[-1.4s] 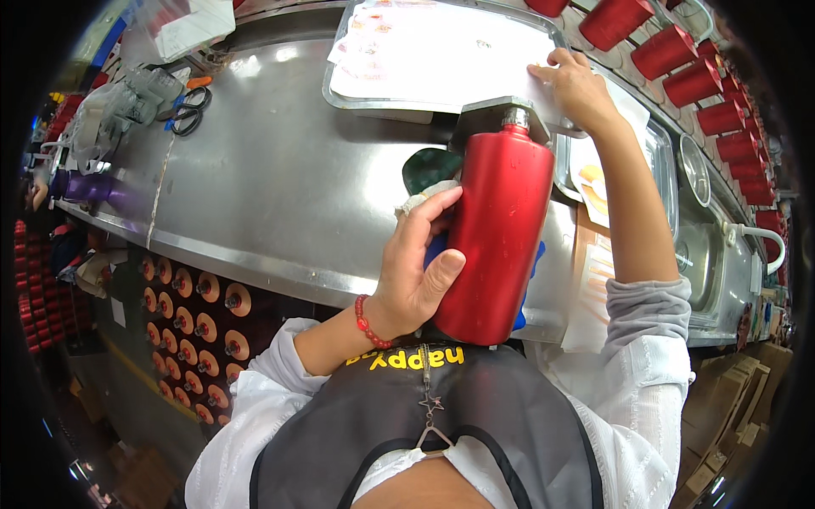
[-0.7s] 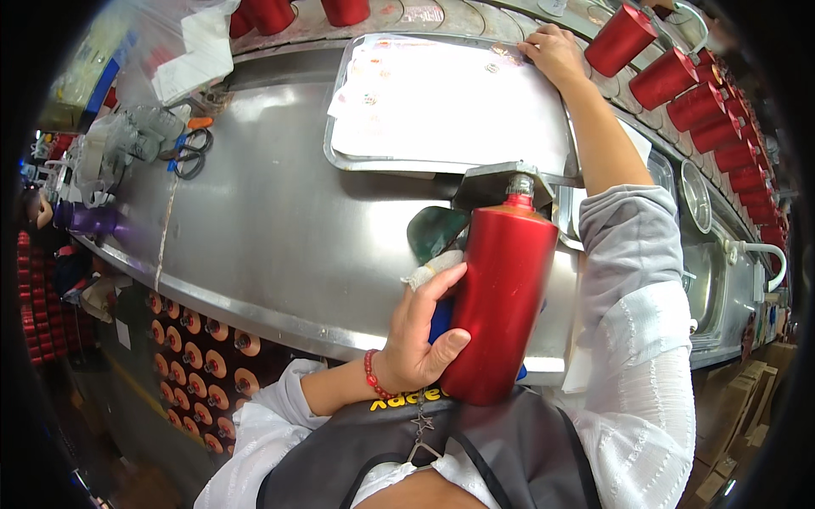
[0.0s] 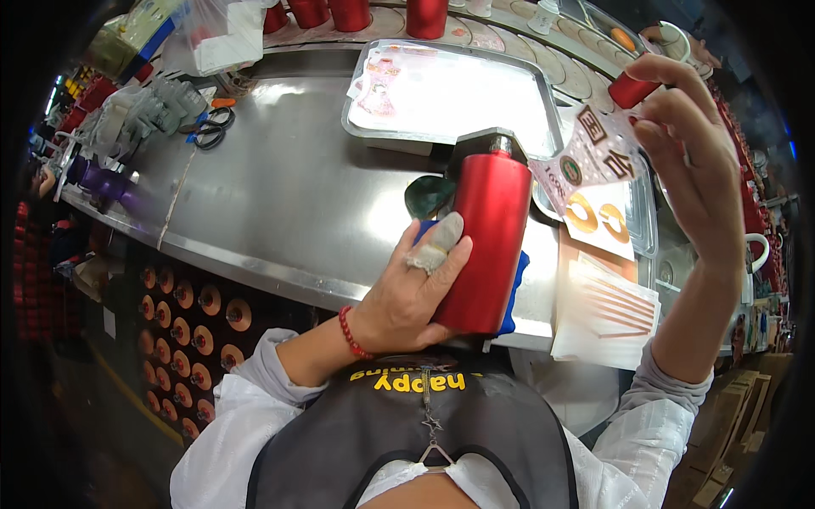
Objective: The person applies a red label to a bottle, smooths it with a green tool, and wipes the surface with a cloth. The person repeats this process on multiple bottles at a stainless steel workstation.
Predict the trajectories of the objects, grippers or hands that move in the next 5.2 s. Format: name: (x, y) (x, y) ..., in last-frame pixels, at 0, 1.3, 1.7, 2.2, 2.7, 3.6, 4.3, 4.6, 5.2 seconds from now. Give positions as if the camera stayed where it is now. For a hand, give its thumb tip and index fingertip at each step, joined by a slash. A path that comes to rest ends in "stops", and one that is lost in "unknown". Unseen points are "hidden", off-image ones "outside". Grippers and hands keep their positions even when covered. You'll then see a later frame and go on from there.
label decal with gold lettering: (591, 159) (494, 252) (494, 251) (496, 249) (497, 251) (495, 250) (497, 250) stops
left hand: (461, 323)/(474, 240) (506, 206)/(467, 149) (504, 217)/(493, 155) (500, 272)/(504, 202) (503, 276)/(507, 205) (499, 267)/(507, 194) (497, 268)/(489, 176) (472, 300)/(466, 190) unknown
right hand: (653, 127)/(660, 136) (513, 232)/(525, 190) (514, 237)/(525, 187) (499, 267)/(515, 208) (498, 265)/(514, 205) (501, 261)/(519, 202) (506, 262)/(537, 196) (513, 302)/(536, 216) (499, 325)/(536, 216)

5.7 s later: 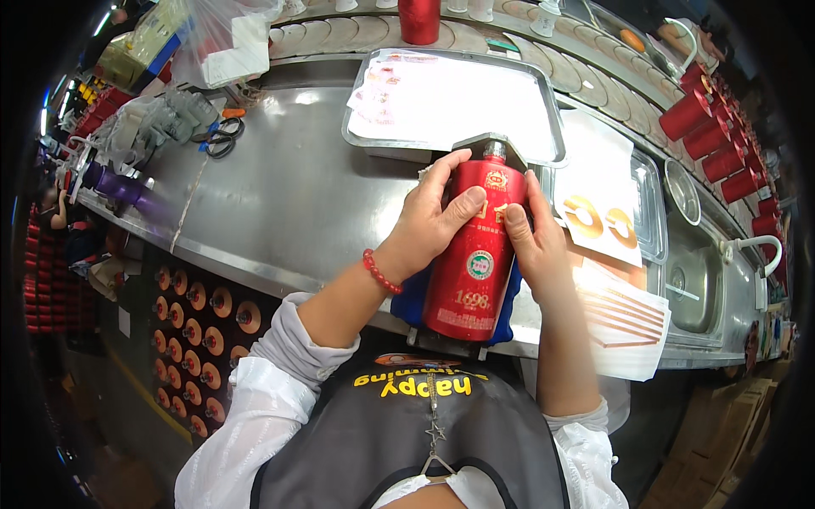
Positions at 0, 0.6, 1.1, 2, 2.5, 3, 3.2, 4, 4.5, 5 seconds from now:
green scraper: (412, 198) (412, 198) (412, 198) (412, 198) (412, 198) (412, 198) (412, 198) (412, 198) (429, 196) (460, 195)
green scraper: (520, 284) (520, 284) (520, 284) hidden hidden hidden hidden (537, 251) (470, 305) (515, 218)
left hand: (476, 194)/(463, 157) (478, 196)/(464, 157) (460, 275)/(469, 205) (453, 307)/(447, 191) (478, 187)/(466, 158) (477, 192)/(464, 161) (473, 189)/(461, 158) (449, 260)/(436, 186) (428, 208)/(410, 177) (458, 193)/(452, 168)
right hand: (506, 206)/(530, 176) (507, 205)/(527, 176) (507, 273)/(539, 203) (479, 328)/(522, 227) (479, 331)/(522, 229) (486, 322)/(522, 227) (513, 260)/(537, 208) (519, 255)/(524, 226) (474, 299)/(473, 284) (517, 209)/(522, 207)

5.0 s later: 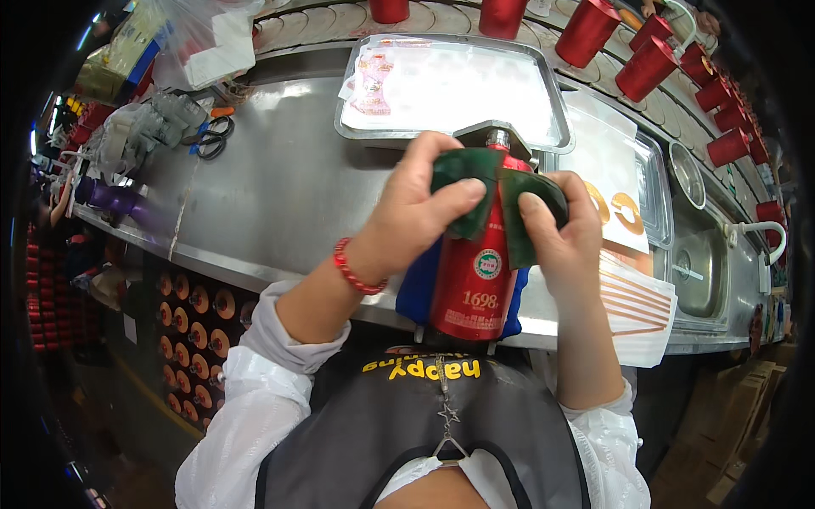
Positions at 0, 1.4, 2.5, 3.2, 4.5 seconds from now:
green scraper: (466, 188) (448, 208) (417, 214) (391, 258) (380, 270)
green scraper: (526, 213) (533, 237) (479, 354) (615, 305) hidden
left hand: (464, 186)/(457, 159) (452, 208)/(441, 187) (420, 203)/(414, 186) (386, 252)/(379, 228) (487, 349)/(472, 328)
right hand: (526, 202)/(531, 198) (541, 224)/(545, 206) (496, 355)/(494, 337) (606, 322)/(604, 302) (510, 344)/(524, 341)

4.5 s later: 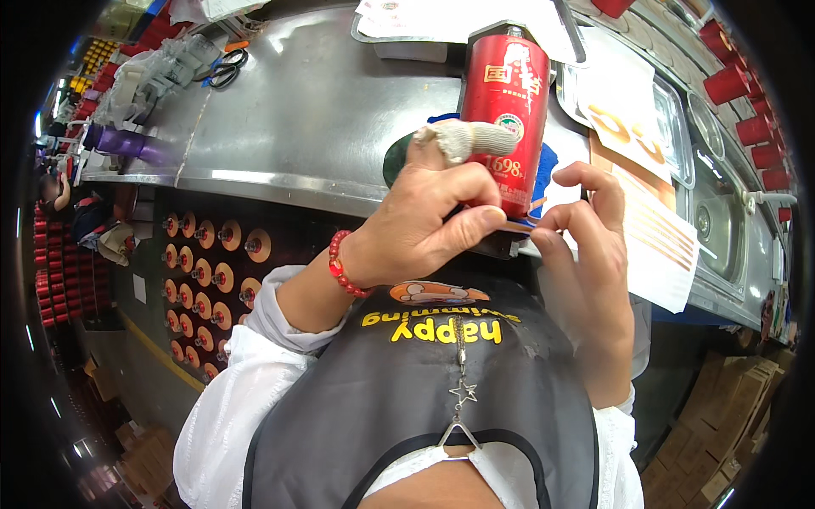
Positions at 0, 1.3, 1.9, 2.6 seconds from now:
thin gold strip decal: (516, 227) (494, 207) stops
left hand: (506, 227)/(488, 209) (464, 197)/(450, 199) (467, 203)/(450, 201) (468, 203)/(448, 201)
right hand: (532, 231)/(548, 227) (519, 210)/(541, 222) stops

